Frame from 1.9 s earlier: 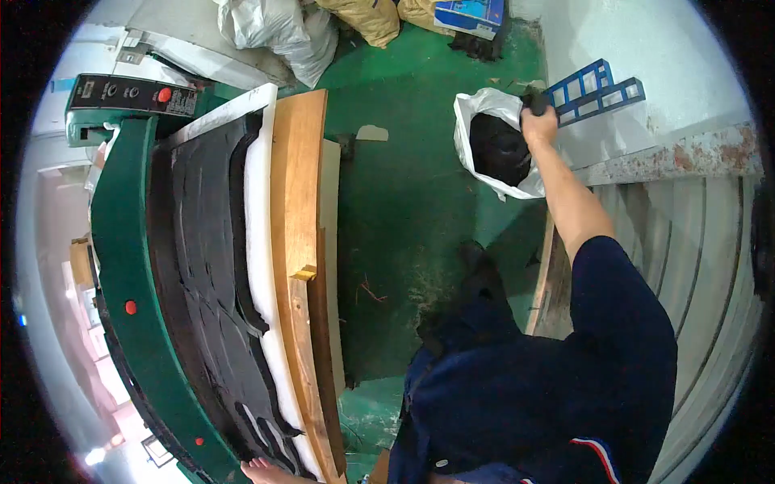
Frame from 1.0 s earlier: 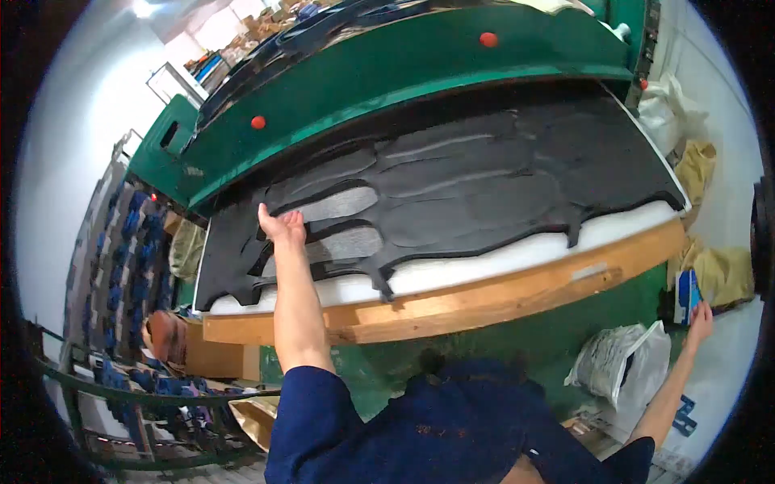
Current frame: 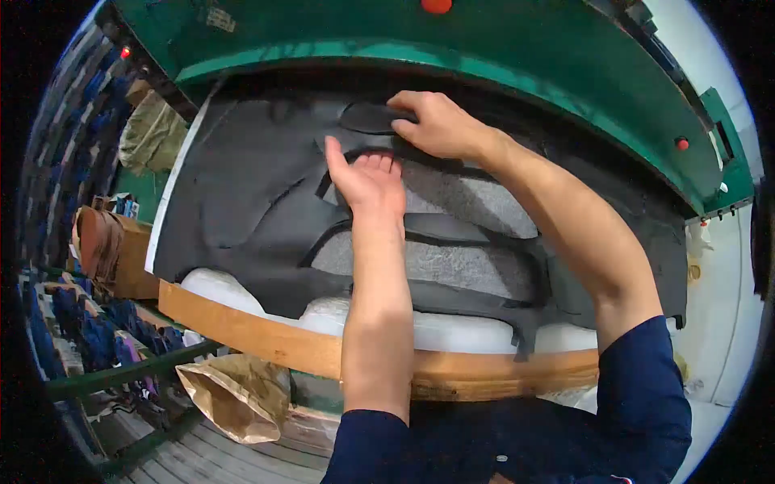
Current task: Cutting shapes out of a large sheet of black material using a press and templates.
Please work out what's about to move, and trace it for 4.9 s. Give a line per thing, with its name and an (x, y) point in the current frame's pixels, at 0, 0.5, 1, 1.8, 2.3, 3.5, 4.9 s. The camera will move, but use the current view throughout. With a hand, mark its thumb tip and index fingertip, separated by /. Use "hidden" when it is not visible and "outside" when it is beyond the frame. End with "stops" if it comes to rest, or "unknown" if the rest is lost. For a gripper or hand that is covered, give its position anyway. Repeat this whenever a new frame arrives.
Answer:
stack of black cut pieces: (418, 131) (419, 137) (424, 134) (424, 131) (433, 120) (424, 118) (610, 428)
left hand: (328, 137)/(377, 140) (331, 132)/(376, 127) (333, 133)/(370, 124) (335, 133)/(369, 122) (337, 136)/(366, 132) (343, 136)/(367, 132) (444, 115)/(402, 112)
right hand: (400, 124)/(394, 105) (369, 123)/(376, 101) (375, 127)/(375, 104) (383, 125)/(368, 95) (396, 115)/(396, 88) (403, 120)/(410, 90) (625, 438)/(624, 441)

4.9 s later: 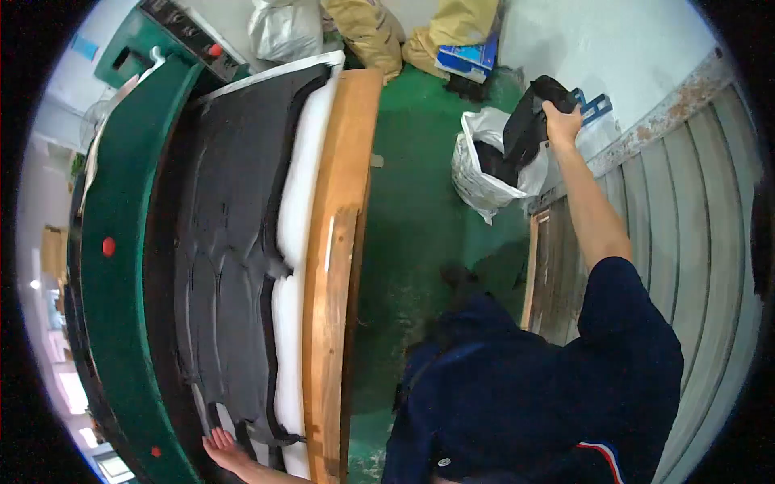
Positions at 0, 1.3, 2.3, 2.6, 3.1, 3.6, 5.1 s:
stack of black cut pieces: (243, 345) (243, 345) (252, 338) (252, 333) (247, 335) (252, 327) (230, 251)
left hand: (198, 440)/(207, 438) (203, 396)/(214, 393) (234, 409)/(247, 407) (232, 409)/(244, 404) (225, 409)/(237, 390) (231, 411)/(242, 393) (262, 389)/(261, 383)
right hand: (546, 99)/(554, 94) (344, 96)/(336, 88) (246, 395)/(235, 396) (254, 404)/(233, 393) (256, 396)/(225, 383) (261, 384)/(223, 371) (186, 254)/(188, 232)

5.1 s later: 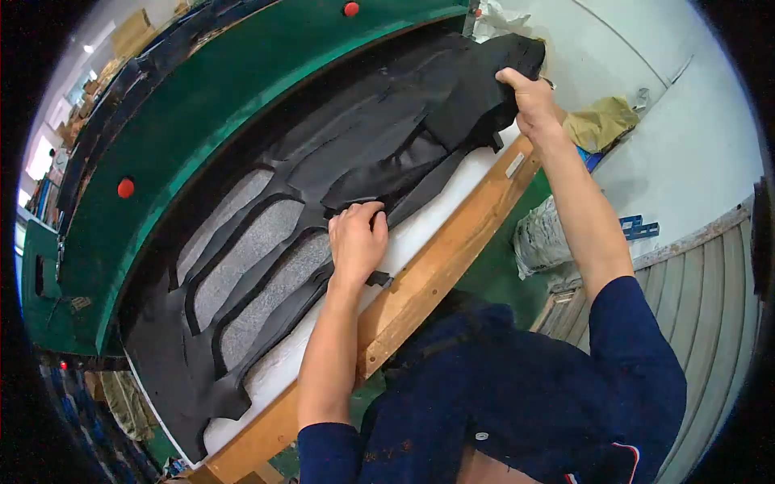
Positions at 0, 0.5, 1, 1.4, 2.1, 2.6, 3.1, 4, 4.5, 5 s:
stack of black cut pieces: (466, 106) (400, 123) (371, 152) (371, 149) (532, 76) (519, 70) (451, 71) (517, 48) (488, 37) (497, 28)
left hand: (381, 214)/(377, 211) (402, 184)/(372, 163) (392, 193)/(366, 164) (384, 198)/(366, 167) (385, 203)/(385, 202) (379, 217)/(379, 220) (442, 150)/(425, 140) (454, 175)/(450, 177) (456, 186)/(454, 181) (454, 200)/(451, 187)
right hand: (498, 73)/(500, 69) (406, 120)/(412, 106) (368, 176)/(369, 141) (374, 162)/(378, 143) (556, 41)/(562, 52) (528, 41)/(538, 50) (480, 36)/(473, 39) (531, 12)/(538, 20) (494, 1)/(501, 8) (504, 6)/(501, 11)

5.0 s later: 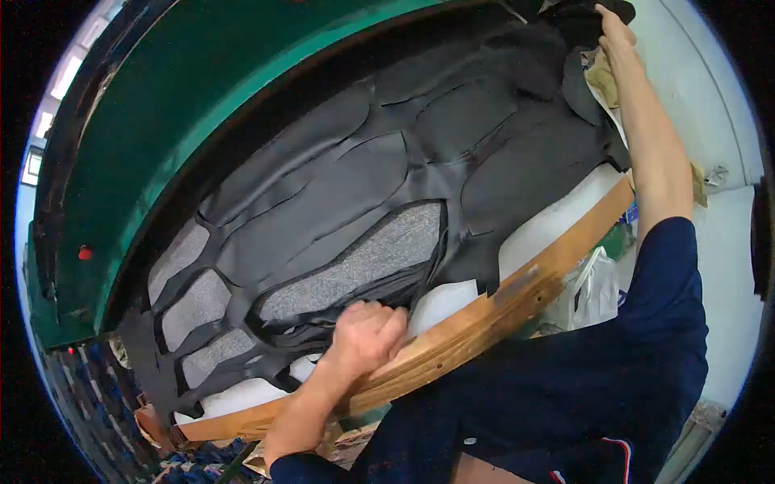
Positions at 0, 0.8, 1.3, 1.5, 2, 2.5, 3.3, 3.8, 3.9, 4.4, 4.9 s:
stack of black cut pieces: (579, 34) (675, 287) (596, 307) (581, 289) (562, 289) hidden hidden hidden hidden hidden hidden
stack of black cut pieces: (312, 215) (312, 215) (312, 215) (312, 215) (312, 215) (312, 215) (310, 202) (312, 199) (316, 196) (310, 188) (310, 190)
left hand: (400, 325)/(399, 315) (394, 291)/(379, 250) (340, 277)/(310, 248) (346, 290)/(322, 255) (262, 286)/(233, 269) (205, 248)/(219, 247) (214, 235)/(224, 236) (208, 235)/(230, 232) (205, 236)/(228, 229) (210, 241)/(238, 232) (215, 240)/(240, 232)
right hand: (599, 6)/(592, 11) (696, 280)/(696, 280) (611, 306)/(613, 311) (596, 293)/(602, 302) (596, 286)/(594, 285) (651, 198)/(650, 188) (243, 274)/(239, 241) (239, 270)/(242, 244) (239, 264)/(242, 241) (247, 254)/(241, 223) (257, 253)/(243, 212)

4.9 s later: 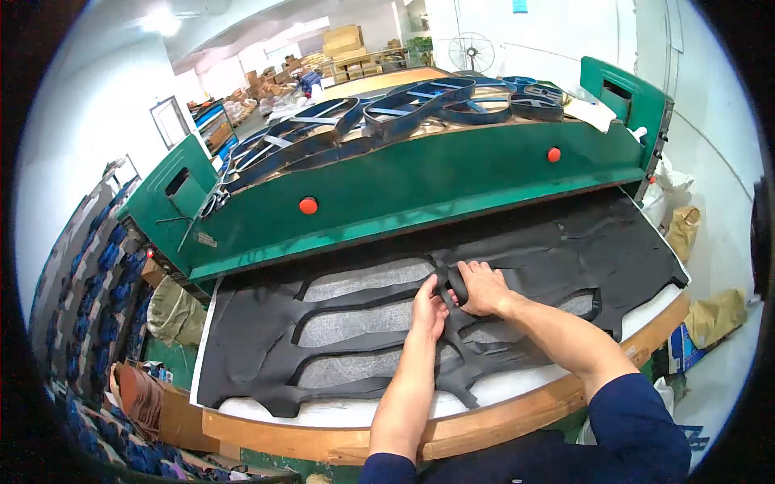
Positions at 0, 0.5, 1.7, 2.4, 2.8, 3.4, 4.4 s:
stack of black cut pieces: (506, 276) (510, 273) (725, 344) (645, 413) (633, 423) hidden hidden
left hand: (430, 276)/(445, 283) (432, 277)/(445, 281) (396, 273)/(403, 275) (400, 254)/(389, 256) (406, 267)/(390, 264) (426, 240)/(423, 250) (427, 245)/(426, 256)
right hand: (459, 300)/(462, 268) (473, 293)/(470, 269) (744, 325)/(746, 324) (664, 408)/(664, 419) (655, 412)/(654, 410) (693, 298)/(693, 294) (452, 264)/(454, 250)

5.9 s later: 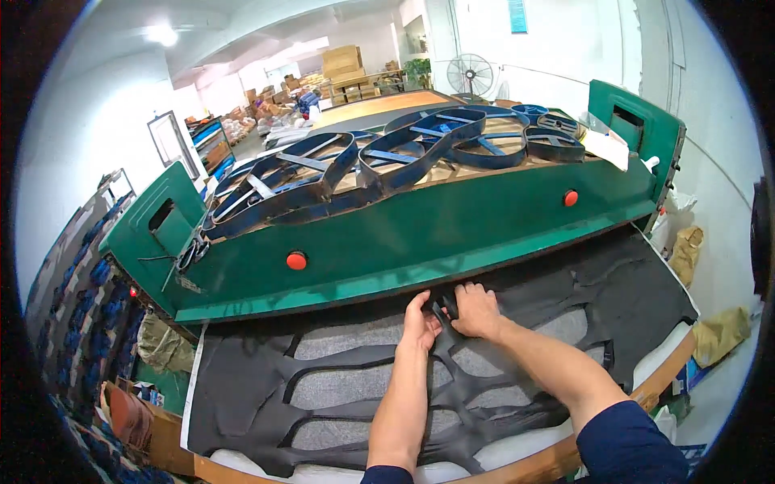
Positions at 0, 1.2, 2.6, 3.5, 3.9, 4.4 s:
stack of black cut pieces: (506, 296) (719, 287) (643, 452) hidden hidden hidden
yellow spiral notebook: (607, 148) (607, 148) (607, 148) (607, 148) (597, 147) (648, 289)
left hand: (426, 291)/(438, 298) (407, 294)/(410, 298) (578, 335)/(568, 328) (588, 334)/(579, 326) (585, 333)/(574, 324) (604, 332)/(593, 311)

